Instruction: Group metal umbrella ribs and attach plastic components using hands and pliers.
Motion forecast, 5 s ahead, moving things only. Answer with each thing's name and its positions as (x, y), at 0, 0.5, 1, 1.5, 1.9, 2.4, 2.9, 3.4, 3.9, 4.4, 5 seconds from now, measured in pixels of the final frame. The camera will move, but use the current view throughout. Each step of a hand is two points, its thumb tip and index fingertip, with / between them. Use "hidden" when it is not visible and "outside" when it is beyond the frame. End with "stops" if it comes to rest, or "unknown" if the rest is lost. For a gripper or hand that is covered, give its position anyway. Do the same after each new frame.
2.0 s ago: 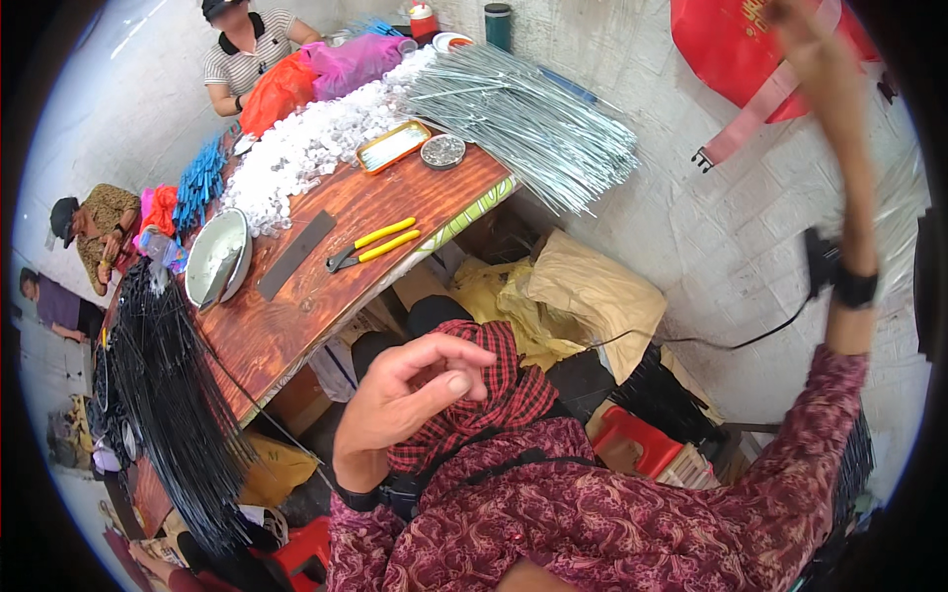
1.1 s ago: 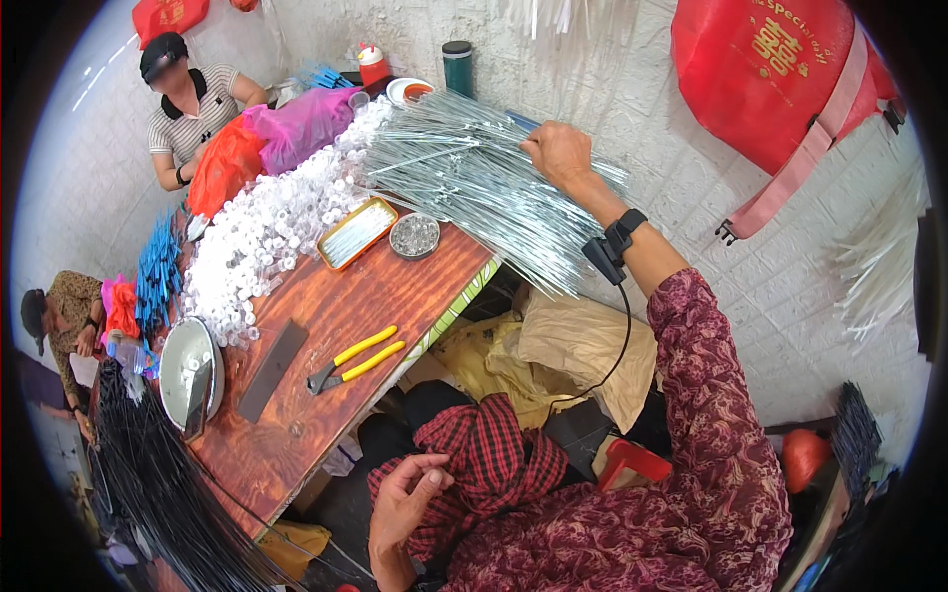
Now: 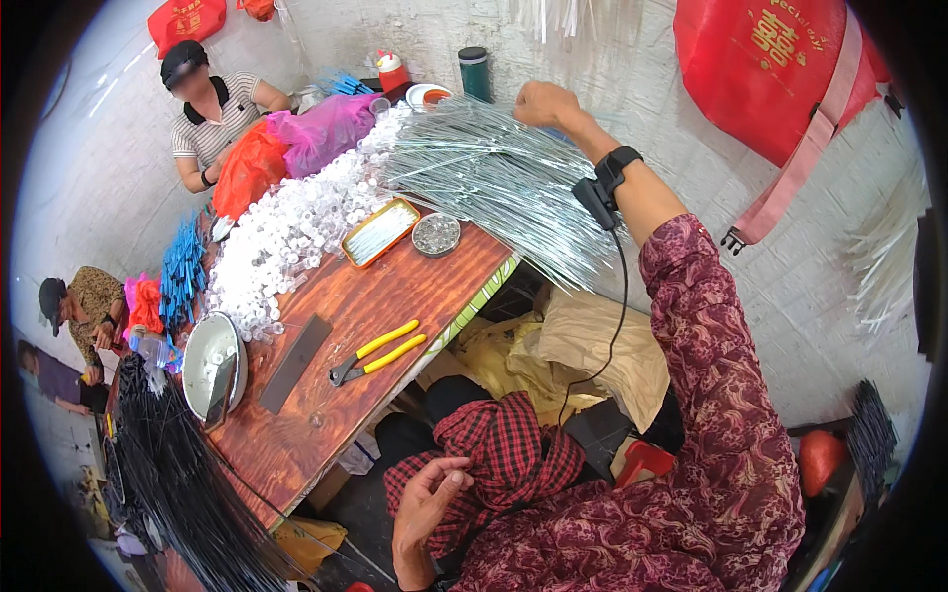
bunch of silver umbrella ribs: (504, 112) (436, 70) (255, 402) (242, 335) (292, 321) (311, 383) (299, 421) (257, 471) (294, 430) (287, 422) (299, 424)
yellow-handled pliers: (375, 354) (375, 354) (375, 354) (375, 354) (375, 354) (375, 354) (375, 354) (363, 368) (428, 306) stops
left hand: (460, 472)/(464, 460) (450, 484)/(457, 470) (360, 484)/(371, 468) (334, 456)/(331, 432) (323, 510)/(297, 504) (311, 513)/(304, 500) (379, 452)/(373, 422) (296, 492)/(299, 480) (323, 475)/(324, 444) (326, 444)/(321, 409) (332, 445)/(341, 430)
right hand: (516, 112)/(527, 112) (441, 61)/(427, 66) (362, 448)/(371, 461) (261, 394)/(258, 396) (334, 369)/(326, 365) (382, 419)/(374, 421) unknown

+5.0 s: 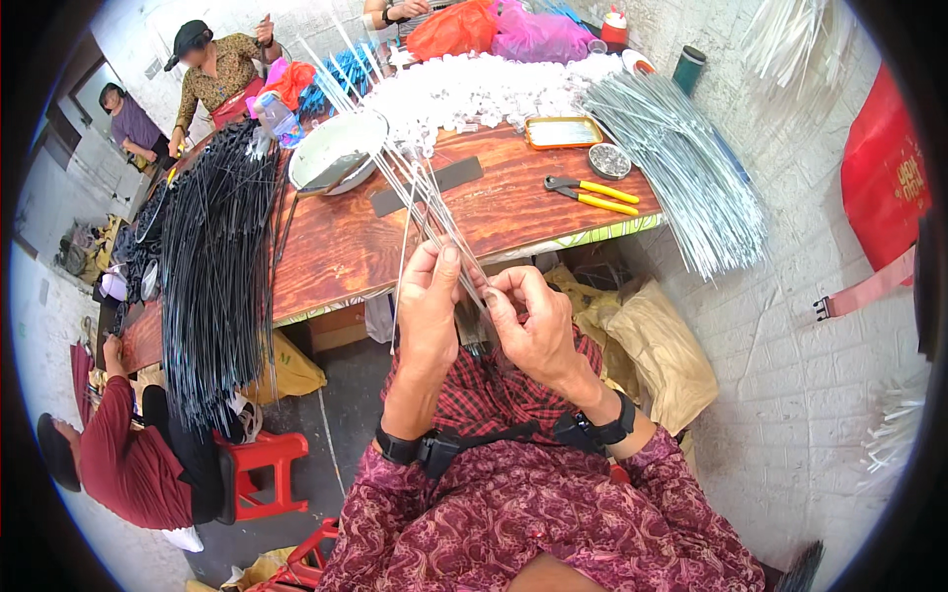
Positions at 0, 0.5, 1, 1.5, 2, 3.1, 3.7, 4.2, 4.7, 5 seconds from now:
bunch of silver umbrella ribs: (427, 215) (393, 230) (409, 204) (353, 201) (394, 232) (451, 278) (460, 275) (470, 279) (464, 287) (480, 283)
left hand: (446, 248)/(459, 244) (388, 237)/(408, 227) (414, 233)/(427, 222) (348, 243)/(350, 227) (399, 249)/(412, 243) (462, 258)/(447, 252) (453, 263)/(458, 255) (471, 277)/(467, 255) (464, 286)/(474, 266) (469, 289)/(483, 267)
right hand: (489, 295)/(498, 287) (654, 211)/(654, 199) (577, 261)/(569, 259) (607, 248)/(597, 247) (539, 298)/(534, 294) (482, 340)/(491, 327) (482, 324)/(486, 308) (501, 310)/(498, 300) (550, 292)/(549, 296) (511, 325)/(512, 326)

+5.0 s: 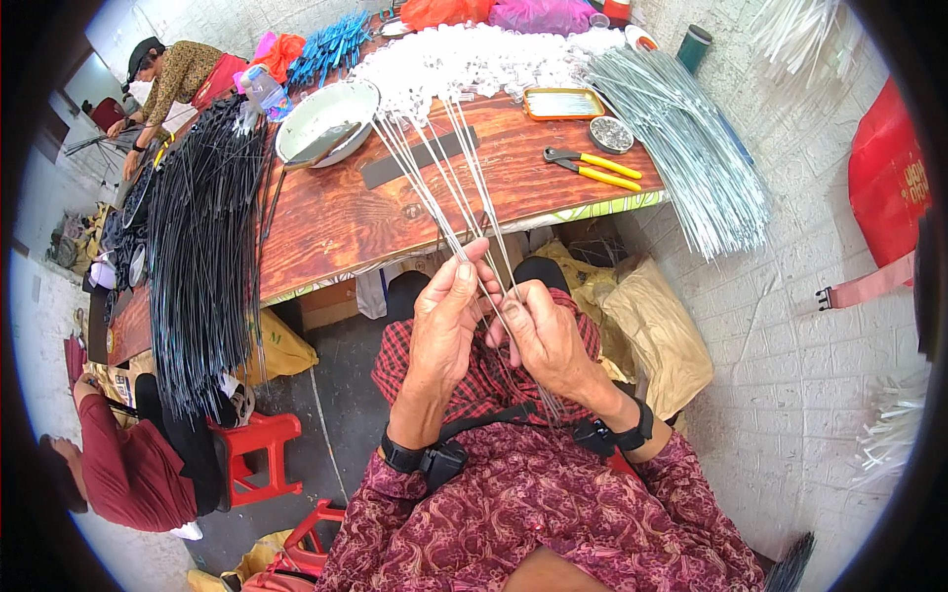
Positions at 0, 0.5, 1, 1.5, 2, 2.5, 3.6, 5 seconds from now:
bunch of silver umbrella ribs: (477, 259) (485, 269) (480, 290) (478, 286) (477, 287) (482, 280) (469, 274) (474, 284)
left hand: (465, 265)/(479, 242) (480, 283)/(477, 257) (478, 292)/(487, 285) (467, 283)/(471, 273) (456, 275)/(478, 265) (457, 266)/(474, 262) (472, 259)/(480, 254) (471, 268)/(482, 263)
right hand: (510, 303)/(509, 304) (500, 320)/(510, 317) (504, 323)/(497, 330) (496, 314)/(492, 318) (489, 310)/(487, 311) (489, 295)/(475, 298) (483, 288)/(485, 300) (491, 292)/(493, 296)

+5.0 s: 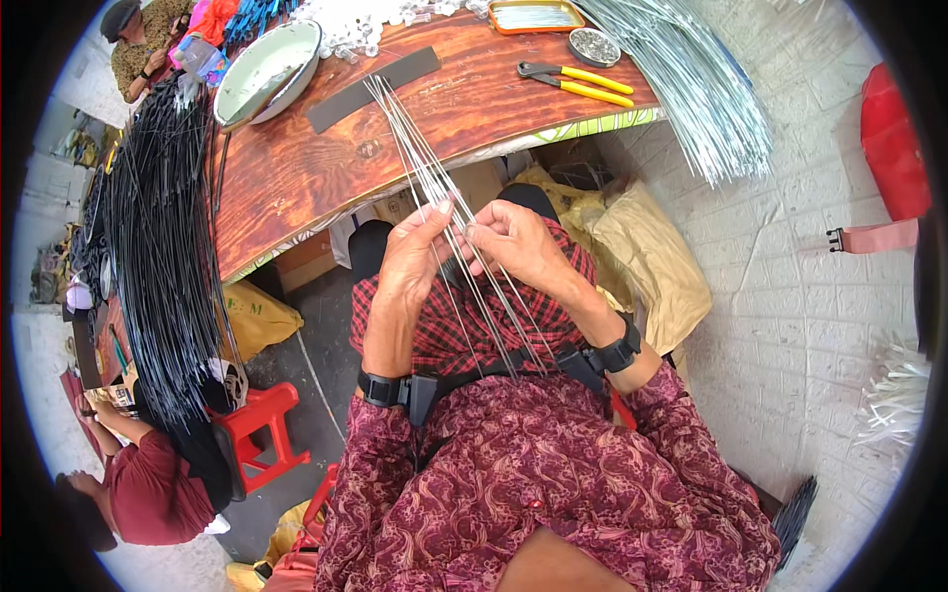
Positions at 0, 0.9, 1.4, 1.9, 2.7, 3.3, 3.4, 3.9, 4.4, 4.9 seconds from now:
bunch of silver umbrella ribs: (449, 222) (455, 217) (496, 222) (482, 222) (482, 202) (478, 195) stops
left hand: (444, 204)/(456, 197) (452, 200)/(472, 199) (390, 317)/(409, 294) (468, 526)/(487, 517) (497, 524)/(520, 509) (517, 536)/(539, 524) (519, 539)/(541, 527) (520, 548)/(541, 538) (524, 557)/(545, 548) (544, 568)/(563, 560)
right hand: (470, 230)/(472, 233) (457, 232)/(447, 246) (487, 215)/(476, 227) (470, 198)/(466, 216) (476, 196)/(473, 211) stops

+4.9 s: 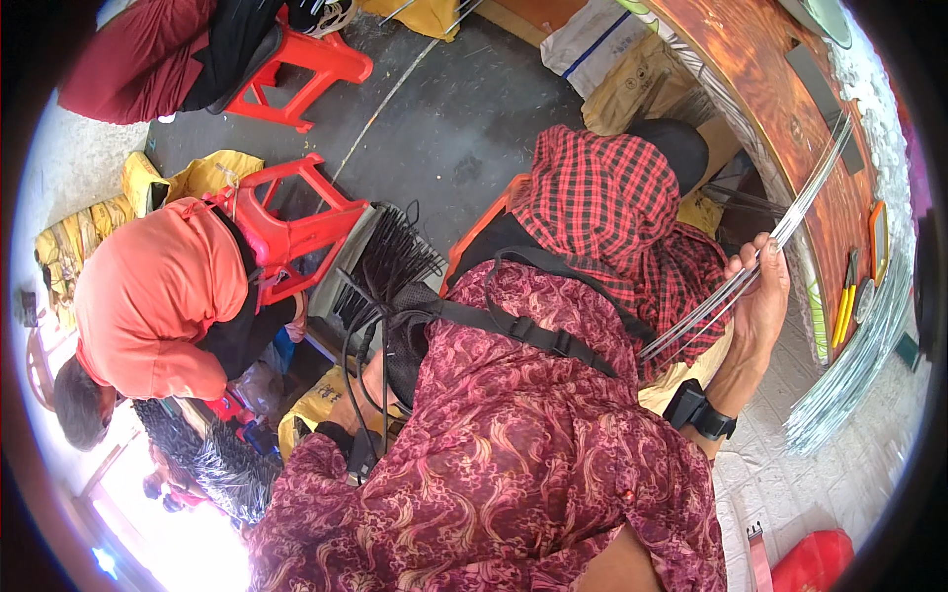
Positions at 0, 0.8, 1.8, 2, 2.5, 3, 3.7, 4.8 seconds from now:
bunch of silver umbrella ribs: (770, 246) (771, 240) (764, 220) (763, 226) (748, 217) (798, 224) (737, 215) (738, 214)
left hand: (381, 436)/(397, 442) (378, 455)/(390, 461) (417, 209)/(415, 219) (408, 210)/(405, 220) (749, 202)/(734, 214) (819, 212)/(798, 217) (743, 213)/(738, 215) (747, 211)/(736, 217)
right hand: (771, 243)/(755, 240) (772, 237)/(756, 234) (756, 230)/(734, 224) (758, 236)/(735, 227) (756, 224)/(725, 210) (814, 240)/(782, 210) (733, 238)/(704, 223) (735, 230)/(710, 214)

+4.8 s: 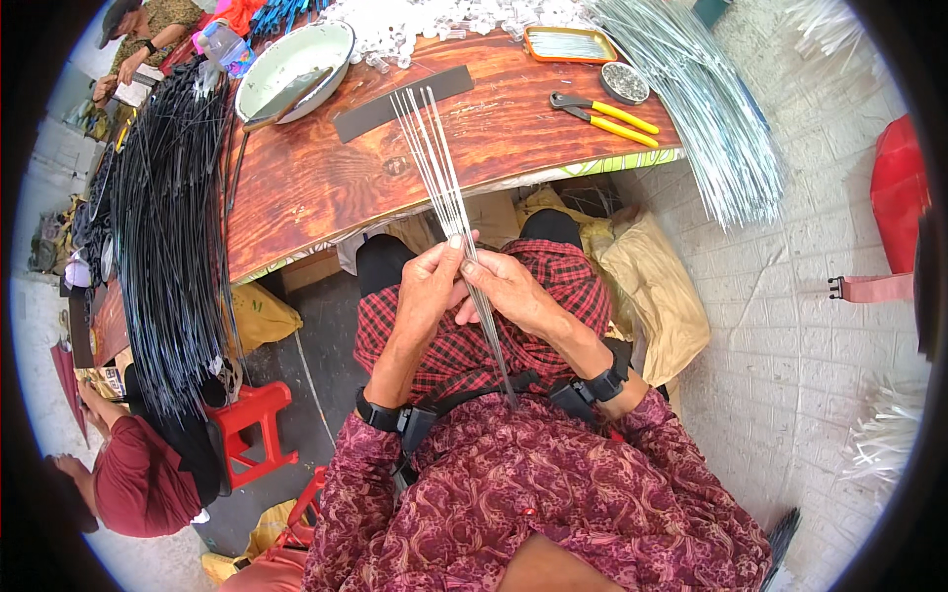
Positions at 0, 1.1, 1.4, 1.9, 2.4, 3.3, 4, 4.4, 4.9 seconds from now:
bunch of silver umbrella ribs: (462, 246) (441, 232) (421, 223) (432, 192) (437, 221) (435, 206) (440, 188) stops
left hand: (458, 239)/(474, 241) (449, 223)/(483, 187) (432, 222)/(477, 184) (435, 183)/(462, 177) (451, 260)/(495, 227) (463, 231)/(467, 154) (467, 209)/(464, 146) stops
right hand: (467, 261)/(453, 274) (465, 277)/(442, 288) (462, 271)/(438, 281) (450, 247)/(438, 256) (462, 259)/(444, 257) (453, 240)/(438, 230) (482, 229)/(479, 214) (487, 114)/(475, 110) (443, 72)/(422, 64)

